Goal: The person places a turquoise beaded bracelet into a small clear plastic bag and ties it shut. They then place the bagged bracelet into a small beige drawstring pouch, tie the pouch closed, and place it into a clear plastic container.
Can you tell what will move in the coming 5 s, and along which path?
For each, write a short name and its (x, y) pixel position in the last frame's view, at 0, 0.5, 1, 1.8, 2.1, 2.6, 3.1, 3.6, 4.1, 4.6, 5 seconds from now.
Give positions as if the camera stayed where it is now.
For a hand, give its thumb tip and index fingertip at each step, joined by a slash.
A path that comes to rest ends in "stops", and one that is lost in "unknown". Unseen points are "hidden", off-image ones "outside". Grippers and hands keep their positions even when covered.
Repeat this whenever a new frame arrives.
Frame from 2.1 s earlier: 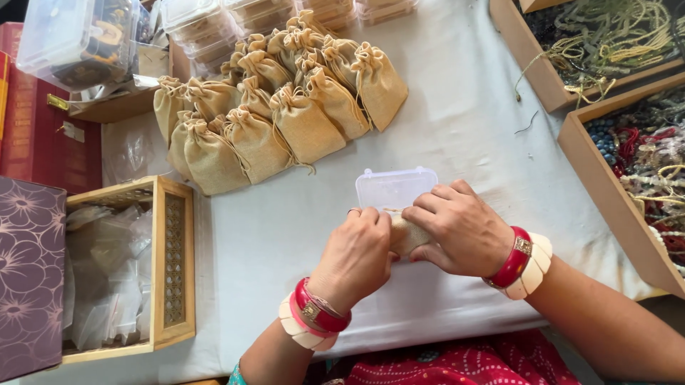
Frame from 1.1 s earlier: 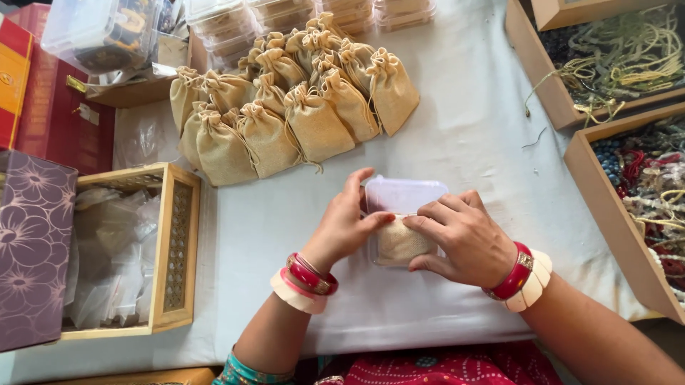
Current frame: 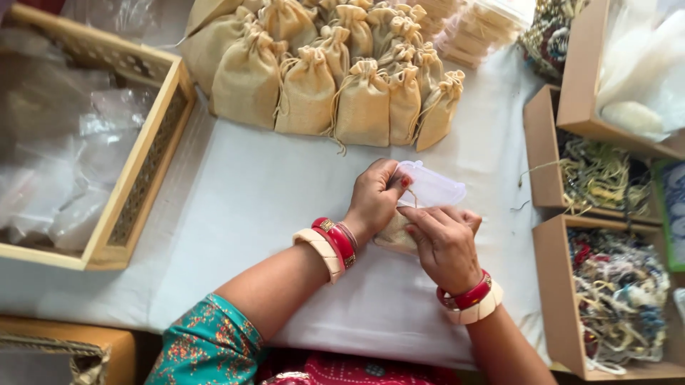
small clear plastic hinged box: (417, 206) (421, 204) (414, 221) (419, 237) (425, 231) (422, 219) (417, 222) (417, 226) (419, 224) (411, 208) (408, 198)
beige drawstring pouch: (396, 233) (395, 236) (397, 231) (407, 232) (411, 233) (410, 223) (407, 231) (405, 234) (407, 233) (402, 229) (402, 252)
left hand: (409, 177)/(401, 179) (408, 177)/(404, 174) (410, 191)/(416, 182) (397, 235)/(408, 223) (396, 242)/(412, 199) (398, 234)/(409, 190) (405, 207)/(404, 192) (397, 201)/(405, 194) (403, 197)/(407, 195) (401, 176)/(391, 185) (393, 166)/(388, 179)
right hand: (410, 225)/(401, 208) (406, 214)/(404, 211) (418, 223)/(416, 215) (411, 262)/(420, 234) (421, 258)/(427, 214) (414, 236)/(425, 202) (436, 227)/(431, 201) (426, 227)/(432, 192) (427, 218)/(432, 197) (446, 225)/(464, 208) (397, 266)/(422, 252)

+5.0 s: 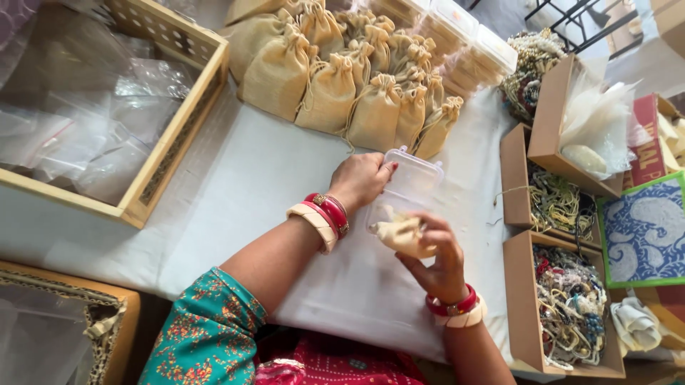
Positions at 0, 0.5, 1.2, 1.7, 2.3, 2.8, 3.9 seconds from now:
small clear plastic hinged box: (405, 195) (312, 101) (280, 111) stops
beige drawstring pouch: (404, 235) (419, 152) (388, 193) (412, 157) (405, 166) (410, 164) (404, 160)
left hand: (396, 163)/(387, 176) (299, 62)/(293, 78) (395, 157)/(382, 145) (404, 174)/(402, 150) (405, 159)/(405, 141) (396, 154)/(386, 147) (407, 177)/(402, 144)
right hand: (396, 249)/(423, 236) (426, 167)/(448, 138) (397, 224)/(388, 194) (414, 173)/(418, 147) (425, 163)/(438, 145) (456, 159)/(442, 154) (435, 160)/(432, 157)

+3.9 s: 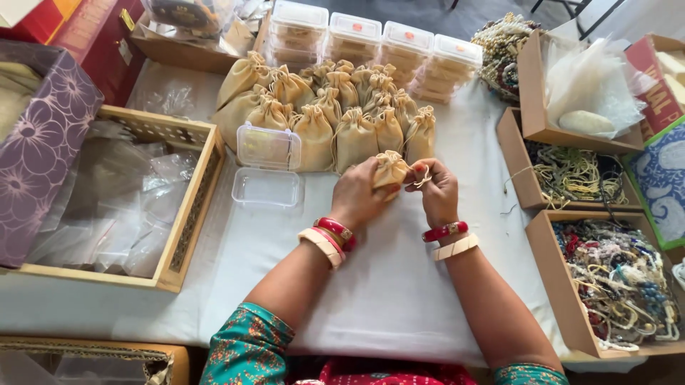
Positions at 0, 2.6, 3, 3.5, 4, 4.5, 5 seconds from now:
beige drawstring pouch: (389, 174) (355, 156) (363, 162) (363, 162) (363, 162) (363, 162) (352, 170)
larger clear plastic hinged box: hidden (605, 308) (418, 219) (414, 209) (427, 205) (447, 225) (456, 227)
left hand: (396, 188)/(382, 160) (384, 174)/(380, 158) (393, 256)/(413, 198) (386, 240)/(402, 206) (408, 211)/(400, 181) (399, 250)/(398, 232) (347, 157)/(316, 160)
right hand: (419, 165)/(416, 163) (664, 330)/(653, 304) (428, 193)/(424, 182) (437, 240)/(435, 216) (456, 209)/(470, 208) (486, 188)/(499, 176) (486, 188)/(488, 184)

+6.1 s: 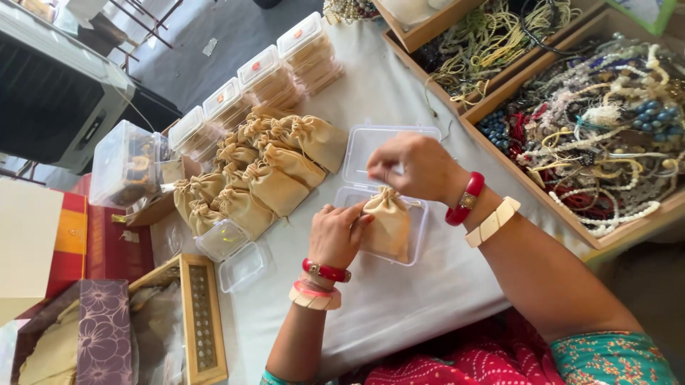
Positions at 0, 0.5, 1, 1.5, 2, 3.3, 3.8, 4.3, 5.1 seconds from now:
beige drawstring pouch: (386, 226) (392, 241) (399, 254) (412, 256) (401, 249) stops
beige drawstring pouch: (321, 142) (321, 142) (321, 142) (321, 142) (321, 142) (366, 210) (365, 201) (375, 195) (382, 219)
left hand: (370, 215)/(370, 204) (373, 236)/(372, 225) (384, 246)/(383, 226) (406, 267)/(401, 238) (297, 193)/(291, 186) (357, 196)/(343, 170) (354, 203)/(346, 189) (351, 202)/(346, 198) (372, 227)/(366, 213)
right hand: (374, 175)/(377, 172) (391, 213)/(391, 210) (413, 227)/(407, 225) (406, 221)/(398, 209) (392, 218)/(405, 199) (375, 190)/(366, 177) (362, 194)/(359, 186) (364, 217)/(360, 191) (389, 234)/(368, 222)

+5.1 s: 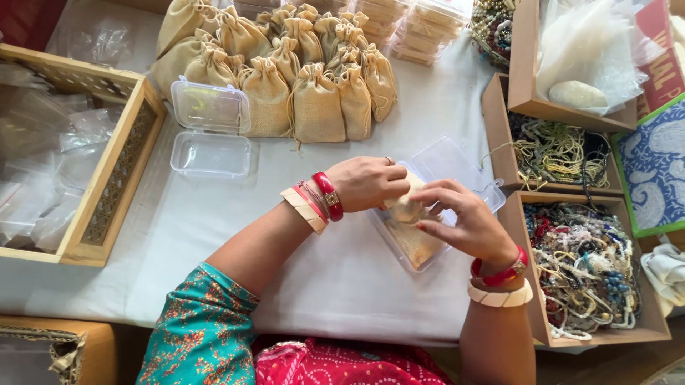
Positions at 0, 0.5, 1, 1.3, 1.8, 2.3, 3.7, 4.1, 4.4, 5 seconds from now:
beige drawstring pouch: (415, 243) (415, 243) (415, 243) (415, 243) (415, 243) (415, 243) (415, 243) (415, 243) (415, 243) (411, 222)
larger clear plastic hinged box: (426, 212) (426, 212) (426, 212) (426, 212) (426, 212) (426, 212) (426, 212) (426, 212) (402, 202) (399, 208)
beige drawstring pouch: (405, 203) (395, 199) (394, 199) (394, 195) (387, 195) (389, 202) (402, 205) (383, 196) stops
left hand: (387, 204)/(398, 189) (376, 193)/(383, 191) (375, 182)/(404, 167) (372, 177)/(380, 167) (361, 174)/(366, 176) (385, 181)/(385, 181) (401, 226)/(422, 173) (394, 148)/(402, 137) (371, 119)/(396, 132) (366, 215)/(390, 179)
right hand: (420, 223)/(412, 200) (411, 223)/(404, 218) (414, 221)/(415, 215) (422, 196)/(424, 192) (392, 218)/(386, 201) (402, 212)/(394, 201) (449, 250)/(453, 232) (485, 221)/(534, 204) (489, 229)/(481, 192) (415, 258)/(431, 248)

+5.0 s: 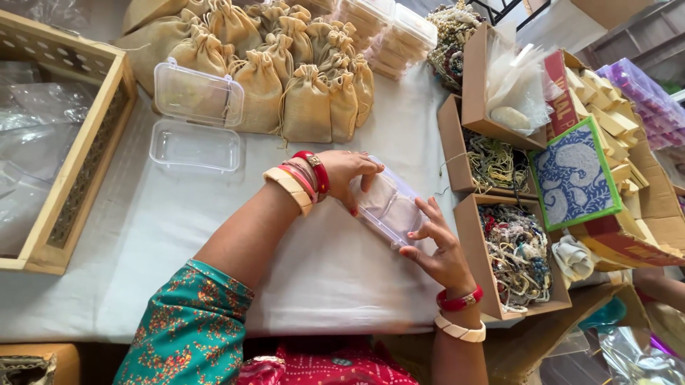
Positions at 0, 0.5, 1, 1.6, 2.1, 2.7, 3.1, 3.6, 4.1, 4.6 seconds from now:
beige drawstring pouch: (401, 218) (405, 217) (408, 214) (433, 116) (437, 106) (436, 98) stops
larger clear plastic hinged box: (387, 205) (391, 205) (392, 200) (420, 112) (427, 102) (422, 92) stops
beige drawstring pouch: (374, 194) (378, 194) (378, 189) (407, 110) (412, 97) (407, 86) stops
left hand: (353, 212)/(375, 179) (351, 210)/(354, 194) (371, 173)/(367, 166) (372, 165)/(367, 159) (374, 162)/(370, 157) (345, 86)/(341, 86) (317, 76)/(310, 67) unknown
right hand: (401, 252)/(415, 242) (399, 249)/(414, 240) (400, 237)/(417, 204) (443, 137)/(430, 113) (446, 122)/(438, 101) (324, 327)/(293, 289) (377, 310)/(358, 289) (622, 339)/(616, 341) (574, 314)/(578, 321) outside

